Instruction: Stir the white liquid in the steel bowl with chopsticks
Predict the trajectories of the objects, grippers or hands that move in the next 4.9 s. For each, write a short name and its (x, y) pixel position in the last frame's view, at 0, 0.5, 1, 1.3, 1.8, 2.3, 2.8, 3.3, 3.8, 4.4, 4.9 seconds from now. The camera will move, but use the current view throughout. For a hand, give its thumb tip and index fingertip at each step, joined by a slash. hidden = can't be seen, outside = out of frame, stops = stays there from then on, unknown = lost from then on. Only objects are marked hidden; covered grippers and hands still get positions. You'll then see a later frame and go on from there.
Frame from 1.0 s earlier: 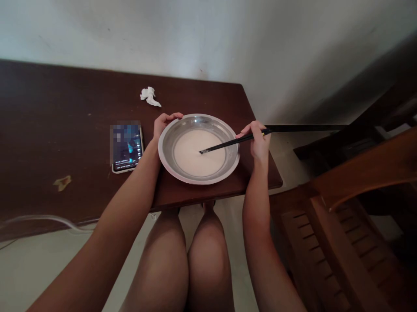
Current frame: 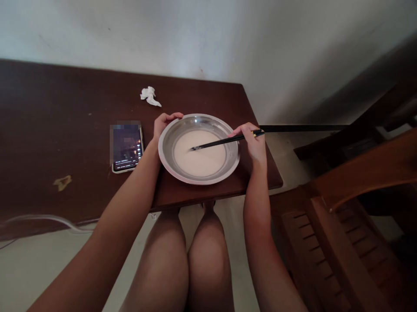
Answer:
right hand: (245, 125)/(236, 135) (249, 122)/(239, 132) (256, 121)/(244, 132) (249, 122)/(240, 133) (255, 121)/(244, 131) (251, 122)/(241, 134) (244, 125)/(236, 134) (247, 123)/(238, 133) (255, 120)/(244, 130) (245, 124)/(237, 135) (254, 121)/(242, 132)

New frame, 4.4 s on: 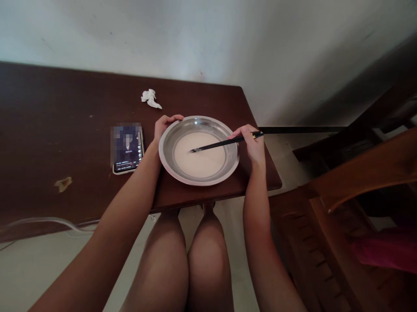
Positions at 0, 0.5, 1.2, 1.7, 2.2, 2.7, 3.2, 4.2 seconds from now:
right hand: (244, 126)/(236, 137) (253, 123)/(242, 134) (248, 124)/(239, 134) (252, 124)/(241, 135) (243, 127)/(236, 138) (250, 123)/(241, 132) (248, 125)/(240, 137) (253, 123)/(242, 134)

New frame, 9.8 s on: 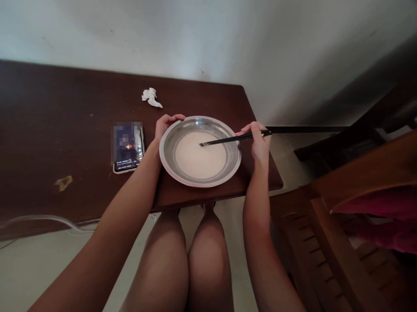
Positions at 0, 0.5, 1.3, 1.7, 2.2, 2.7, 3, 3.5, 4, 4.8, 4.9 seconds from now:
right hand: (253, 123)/(243, 132) (250, 123)/(240, 135) (249, 124)/(241, 135) (249, 124)/(240, 135) (246, 125)/(237, 136) (253, 122)/(242, 133) (249, 124)/(240, 133) (255, 122)/(244, 133) (246, 125)/(239, 135) (248, 124)/(240, 134) (245, 126)/(238, 135)

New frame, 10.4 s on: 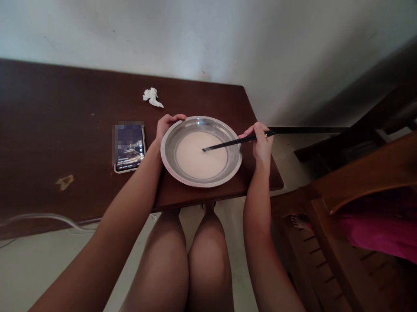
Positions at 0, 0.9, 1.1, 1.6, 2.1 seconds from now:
right hand: (257, 123)/(246, 134) (252, 124)/(244, 135) (248, 125)/(240, 133) (255, 123)/(245, 131) (253, 124)/(243, 134)

